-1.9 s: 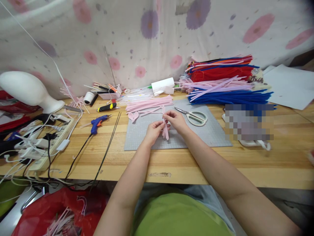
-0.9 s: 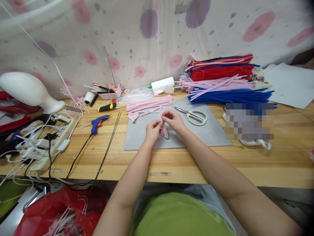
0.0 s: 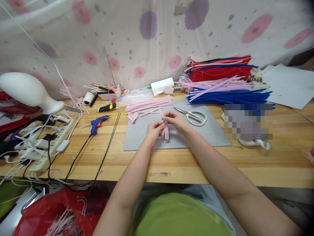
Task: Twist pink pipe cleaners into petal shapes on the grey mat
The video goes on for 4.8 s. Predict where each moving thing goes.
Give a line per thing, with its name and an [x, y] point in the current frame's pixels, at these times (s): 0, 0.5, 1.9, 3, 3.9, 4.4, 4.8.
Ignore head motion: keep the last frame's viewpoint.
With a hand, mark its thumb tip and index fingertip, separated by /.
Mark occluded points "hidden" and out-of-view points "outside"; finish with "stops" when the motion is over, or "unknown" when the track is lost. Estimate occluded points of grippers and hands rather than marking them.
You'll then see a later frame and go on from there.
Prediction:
pink pipe cleaner petal bundle: [165, 128] [164, 127] [161, 126] [161, 116] [160, 123] stops
left hand: [166, 124]/[166, 125] [164, 123]/[163, 125] [161, 117]/[168, 123] [165, 121]/[166, 126] [162, 120]/[162, 122] stops
right hand: [163, 118]/[164, 118] [163, 114]/[165, 116] [161, 115]/[164, 117] [162, 117]/[163, 111] [162, 118]/[161, 119] [162, 115]/[165, 115] [162, 117]/[165, 113]

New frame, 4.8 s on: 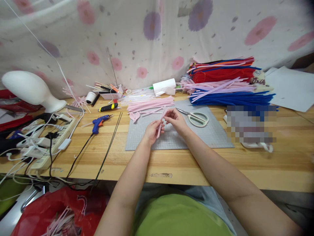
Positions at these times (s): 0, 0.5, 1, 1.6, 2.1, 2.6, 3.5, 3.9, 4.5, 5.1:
left hand: [162, 120]/[163, 122] [160, 120]/[162, 123] [162, 124]/[163, 125] [163, 123]/[163, 125] [160, 123]/[160, 124] [162, 124]/[163, 125] [163, 121]/[163, 122] [161, 120]/[162, 121] [152, 118]/[154, 119] [155, 116]/[155, 118]
right hand: [164, 117]/[167, 114] [164, 119]/[161, 117] [163, 121]/[163, 122] [164, 120]/[166, 122] [170, 113]/[167, 117] [163, 122]/[163, 123] [165, 119]/[164, 120] [164, 120]/[163, 120] [156, 125]/[157, 128] [156, 128]/[155, 130]

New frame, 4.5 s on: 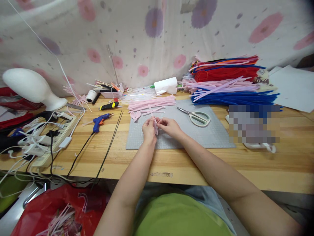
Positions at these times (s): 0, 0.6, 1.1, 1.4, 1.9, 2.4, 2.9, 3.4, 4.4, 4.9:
pink pipe cleaner petal bundle: [156, 125] [156, 122] [162, 121] [161, 120] [162, 121] [162, 120] [163, 119] [165, 121] [166, 122] [165, 119]
left hand: [153, 117]/[155, 118] [156, 115]/[156, 117] [156, 118]/[158, 110] [155, 118]/[157, 116] [160, 118]/[161, 118] [162, 118]/[163, 117] [166, 119]/[168, 118] [168, 122]/[169, 123] stops
right hand: [157, 124]/[158, 127] [157, 127]/[156, 129] [164, 126]/[167, 130] [165, 125]/[168, 129] [165, 124]/[167, 128] [163, 126]/[164, 129] [164, 124]/[163, 128] [167, 115]/[166, 116] [165, 117]/[165, 118] [166, 115]/[166, 117]

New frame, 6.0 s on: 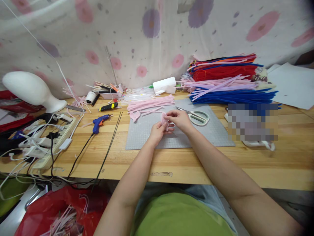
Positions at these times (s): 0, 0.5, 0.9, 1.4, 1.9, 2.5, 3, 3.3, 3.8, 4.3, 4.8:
pink pipe cleaner petal bundle: [164, 119] [162, 118] [164, 120] [166, 118] [165, 117] [165, 119] [164, 118] [155, 117] [154, 117] [165, 120] [167, 119]
left hand: [168, 122]/[170, 123] [168, 122]/[169, 125] [172, 126]/[172, 129] [160, 116]/[173, 123] [168, 121]/[170, 123] [169, 123]/[171, 125] [169, 124]/[170, 126] [160, 119]/[162, 120] [160, 118]/[161, 119] [168, 126]/[171, 128] [168, 125]/[171, 127]
right hand: [165, 117]/[165, 117] [162, 122]/[161, 125] [163, 123]/[159, 125] [163, 118]/[165, 122] [162, 119]/[161, 120] [162, 121]/[162, 122] [161, 121]/[159, 121] [161, 118]/[163, 117] [161, 123]/[161, 124] [162, 121]/[162, 125] [163, 122]/[166, 124]

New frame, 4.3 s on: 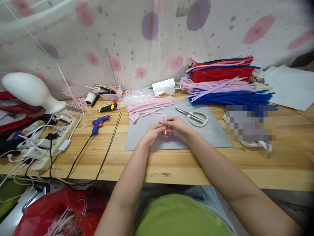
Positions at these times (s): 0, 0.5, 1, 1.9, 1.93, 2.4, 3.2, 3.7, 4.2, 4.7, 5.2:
pink pipe cleaner petal bundle: [164, 121] [166, 120] [166, 119] [165, 118] [164, 118] [166, 119] [166, 121] [165, 121] [153, 117] [155, 118] [161, 126]
left hand: [168, 127]/[170, 129] [167, 126]/[170, 128] [169, 127]/[170, 129] [167, 123]/[170, 125] [167, 124]/[169, 125] [168, 125]/[169, 126] [168, 126]/[168, 127] [168, 124]/[170, 126] [157, 120]/[159, 120] [159, 120]/[160, 121] [164, 127]/[164, 130]
right hand: [161, 122]/[162, 126] [162, 123]/[165, 125] [162, 123]/[165, 124] [162, 120]/[164, 123] [162, 120]/[164, 123] [163, 118]/[165, 122] [164, 115]/[162, 120] [163, 112]/[162, 116] [160, 123]/[160, 125] [162, 120]/[161, 122] [161, 125]/[160, 127]

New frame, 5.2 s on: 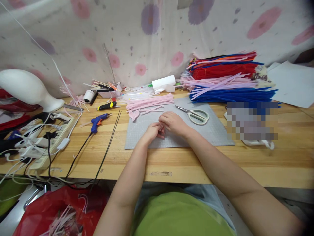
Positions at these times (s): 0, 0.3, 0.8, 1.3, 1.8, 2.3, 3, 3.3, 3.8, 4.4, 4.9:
pink pipe cleaner petal bundle: [161, 125] [162, 122] [163, 122] [163, 119] [165, 115] [165, 116] [167, 116] [167, 116] [166, 115] [165, 118] [165, 121]
left hand: [164, 125]/[164, 128] [164, 124]/[164, 127] [167, 123]/[167, 127] [163, 120]/[165, 125] [164, 119]/[166, 124] [162, 118]/[166, 125] [165, 122]/[164, 121] [164, 122]/[165, 122] [166, 121]/[166, 119] [168, 122]/[170, 125] [169, 123]/[168, 125]
right hand: [161, 123]/[160, 125] [162, 121]/[161, 123] [162, 120]/[162, 121] [163, 116]/[162, 115] [164, 114]/[166, 117] [163, 117]/[163, 119] [165, 117]/[166, 118] [164, 118]/[165, 119] [164, 117]/[166, 118] [166, 113]/[162, 114] [166, 117]/[166, 117]

